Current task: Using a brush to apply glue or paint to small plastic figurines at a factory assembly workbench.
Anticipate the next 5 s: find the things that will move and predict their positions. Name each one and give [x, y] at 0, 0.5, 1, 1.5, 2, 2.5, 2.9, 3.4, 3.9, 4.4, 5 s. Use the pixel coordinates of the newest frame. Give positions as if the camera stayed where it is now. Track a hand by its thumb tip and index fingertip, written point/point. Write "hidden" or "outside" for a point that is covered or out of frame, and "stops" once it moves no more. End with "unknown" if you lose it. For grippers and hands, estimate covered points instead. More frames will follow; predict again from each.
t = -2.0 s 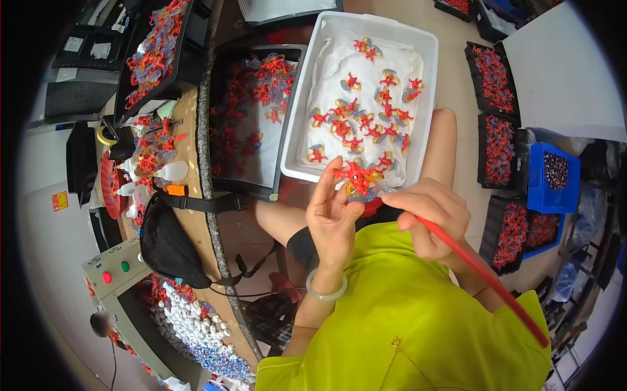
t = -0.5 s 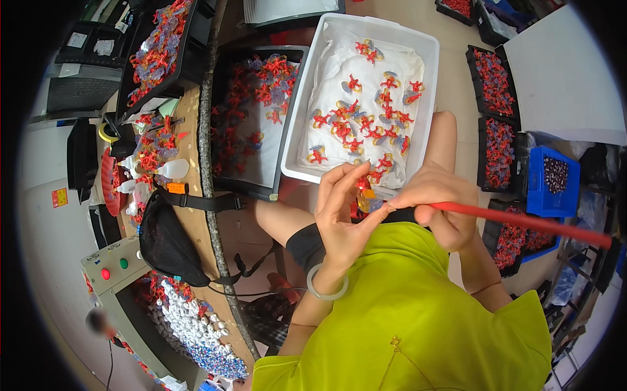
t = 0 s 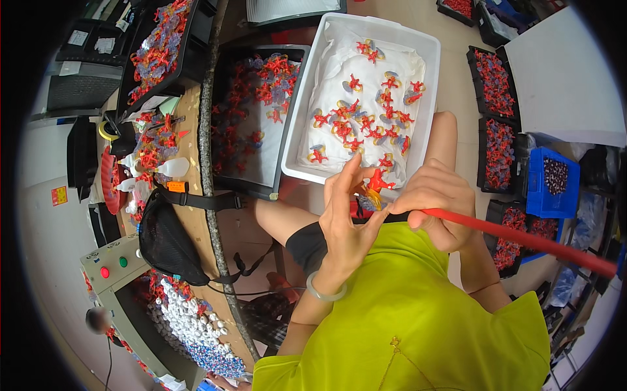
red-handled paintbrush: [500, 231] [444, 217] [448, 202] [502, 214] [506, 235] [503, 212] [512, 190] [445, 214] [442, 215] [483, 195] [476, 201]
red figurine with yellow ring and bluish base: [373, 190] [372, 186] [369, 185] [360, 186] [365, 188] [367, 189] [370, 192] [362, 191] [362, 191] [372, 178] [372, 178]
left hand: [391, 204]/[357, 158] [386, 202]/[346, 157] [377, 208]/[350, 159] [376, 211]/[342, 171] [382, 213]/[349, 173] [384, 215]/[350, 174] [374, 222]/[349, 169] [386, 204]/[351, 169] [382, 203]/[338, 171] [299, 131]/[295, 119] [262, 135]/[255, 133]
right hand: [401, 223]/[403, 207] [397, 184]/[397, 176] [406, 169]/[402, 162] [413, 207]/[406, 204] [410, 223]/[406, 207] [404, 216]/[409, 208] [421, 212]/[414, 209] [395, 183]/[396, 179] [384, 187]/[402, 184] [457, 152]/[460, 147] [450, 159]/[452, 155]

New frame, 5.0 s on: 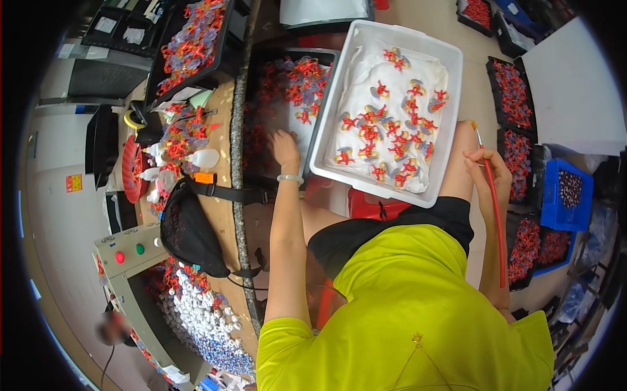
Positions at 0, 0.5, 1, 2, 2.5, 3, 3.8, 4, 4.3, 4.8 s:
red-handled paintbrush: [496, 203] [502, 186] [490, 225] [498, 234] [514, 193] [512, 192] [512, 194] [511, 193] [503, 175] [467, 208]
red figurine with yellow ring and bluish base: hidden [339, 147] [377, 189] [386, 197] [400, 201] [398, 200] [400, 201] [399, 200] [392, 198] [397, 196]
left hand: [289, 136]/[281, 134] [361, 158]/[332, 137] [400, 201]/[368, 168] [405, 200]/[379, 178] [400, 209]/[394, 181] [399, 207]/[398, 182] [399, 209]/[400, 183] [399, 206]/[396, 183] [402, 206]/[383, 179] [406, 206]/[387, 176]
right hand: [472, 163]/[474, 159] [464, 173]/[450, 156] [415, 203]/[411, 187] [416, 217]/[416, 208] [435, 204]/[431, 204] [422, 210]/[426, 209] [425, 207]/[430, 211] [428, 209]/[427, 206] [458, 164]/[448, 162] [414, 182]/[430, 178]

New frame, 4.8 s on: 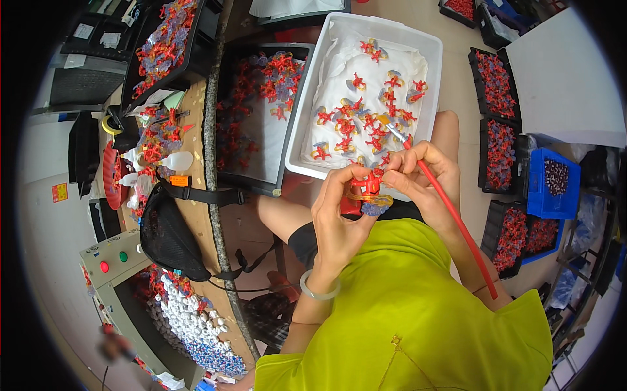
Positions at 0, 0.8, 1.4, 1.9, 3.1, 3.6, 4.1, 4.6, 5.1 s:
red-handled paintbrush: [447, 202] [451, 203] [475, 180] [493, 153] [491, 227] [502, 159] [514, 164] [508, 157] [501, 152]
red figurine with yellow ring and bluish base: [371, 192] [366, 195] [359, 189] [365, 194] [367, 197] [370, 159] [372, 126] [373, 99] [373, 99]
left hand: [382, 201]/[361, 171] [382, 222]/[369, 167] [363, 217]/[356, 167] [385, 228]/[364, 180] [385, 204]/[365, 171] [383, 180]/[357, 129] [260, 145]/[258, 137] [255, 154]/[252, 153] [252, 156]/[252, 155]
right hand: [388, 176]/[406, 171] [386, 179]/[408, 177] [450, 179]/[413, 159] [411, 189]/[406, 191] [396, 200]/[402, 203] [458, 161]/[443, 174] [471, 166]/[457, 176] [460, 162]/[446, 176] [453, 161]/[440, 175]

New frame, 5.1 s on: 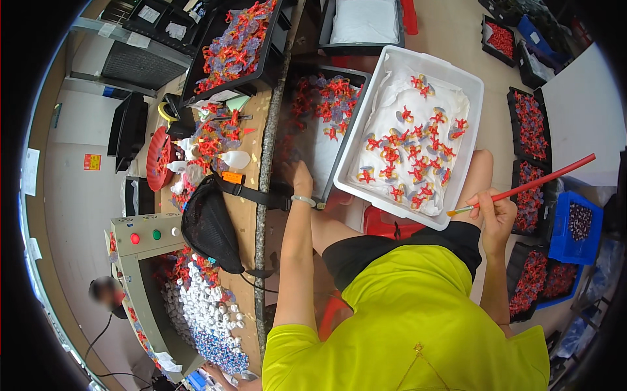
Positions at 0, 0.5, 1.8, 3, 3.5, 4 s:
red-handled paintbrush: [524, 187] [468, 224] [518, 200] [495, 216] [476, 230] [504, 236]
red figurine with yellow ring and bluish base: hidden [404, 192] [415, 209] [415, 208] [419, 203] [409, 205]
left hand: [299, 170]/[300, 169] [389, 186]/[391, 179] [419, 229]/[412, 204] [429, 230]/[415, 196] [427, 220]/[409, 182] [421, 223]/[410, 192]
right hand: [483, 193]/[472, 204] [430, 199]/[432, 189] [458, 213]/[446, 215] [460, 202]/[455, 195] [436, 205]/[444, 202] [446, 216]/[439, 207]

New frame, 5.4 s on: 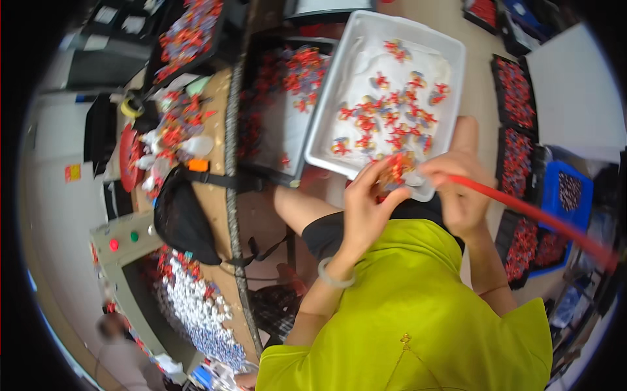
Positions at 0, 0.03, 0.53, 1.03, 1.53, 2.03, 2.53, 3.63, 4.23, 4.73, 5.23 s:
red-handled paintbrush: [509, 200] [513, 203] [530, 164] [521, 166] [489, 209] [514, 216] [534, 194] [407, 41] [125, 156] [151, 121] [490, 109]
red figurine with yellow ring and bluish base: [285, 159] [285, 159] [285, 143] [285, 127] [383, 168] [390, 175] [392, 174] [332, 195] [260, 242] [259, 222] [365, 188]
left hand: [402, 187]/[386, 153] [404, 183]/[387, 149] [280, 155]/[279, 150] [292, 132]/[278, 122] [380, 186]/[385, 156] [387, 195]/[394, 168] [377, 190]/[398, 169] [325, 217]/[351, 192] [274, 252]/[281, 215] [265, 237]/[279, 205] [341, 202]/[375, 184]
right hand: [438, 174]/[432, 169] [445, 165]/[438, 160] [492, 153]/[478, 151] [482, 149]/[469, 146] [417, 183]/[416, 171] [429, 191]/[428, 187] [455, 158]/[450, 156] [352, 84]/[345, 85] [140, 164]/[145, 158] [158, 160]/[167, 164] [440, 140]/[433, 150]

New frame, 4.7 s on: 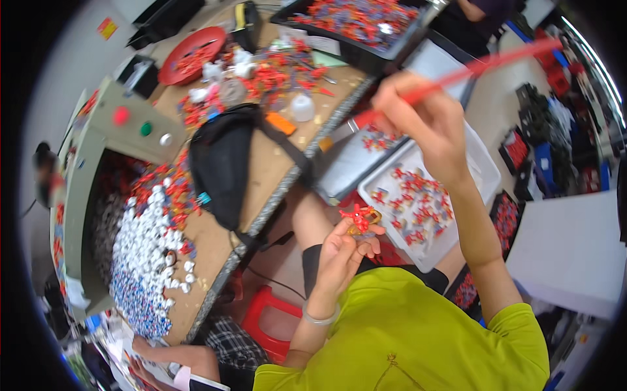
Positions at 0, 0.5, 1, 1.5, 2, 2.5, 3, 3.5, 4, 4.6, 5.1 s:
red-handled paintbrush: [439, 84] [539, 226] [532, 255] [527, 266] [478, 262] [514, 269] [523, 272] [524, 276] [525, 272] [527, 263] [525, 281]
red figurine with yellow ring and bluish base: [361, 220] [444, 239] [449, 249] [442, 251] [447, 243] [429, 240] [432, 243] [438, 243] [436, 244] [445, 246] [439, 243]
left hand: [347, 236]/[366, 215] [432, 239]/[443, 239] [451, 264]/[448, 240] [450, 270]/[443, 236] [450, 262]/[433, 220] [435, 260]/[431, 231] [437, 264]/[434, 234] [441, 265]/[438, 235] [440, 263]/[435, 231] [445, 261]/[441, 242] [442, 261]/[434, 237]
right hand: [389, 102]/[378, 111] [514, 230]/[505, 234] [504, 251]/[500, 251] [492, 264]/[489, 263] [461, 245]/[465, 248] [491, 267]/[481, 254] [497, 269]/[488, 263] [492, 270]/[488, 263] [494, 273]/[490, 262] [500, 263]/[489, 261] [497, 275]/[484, 269]

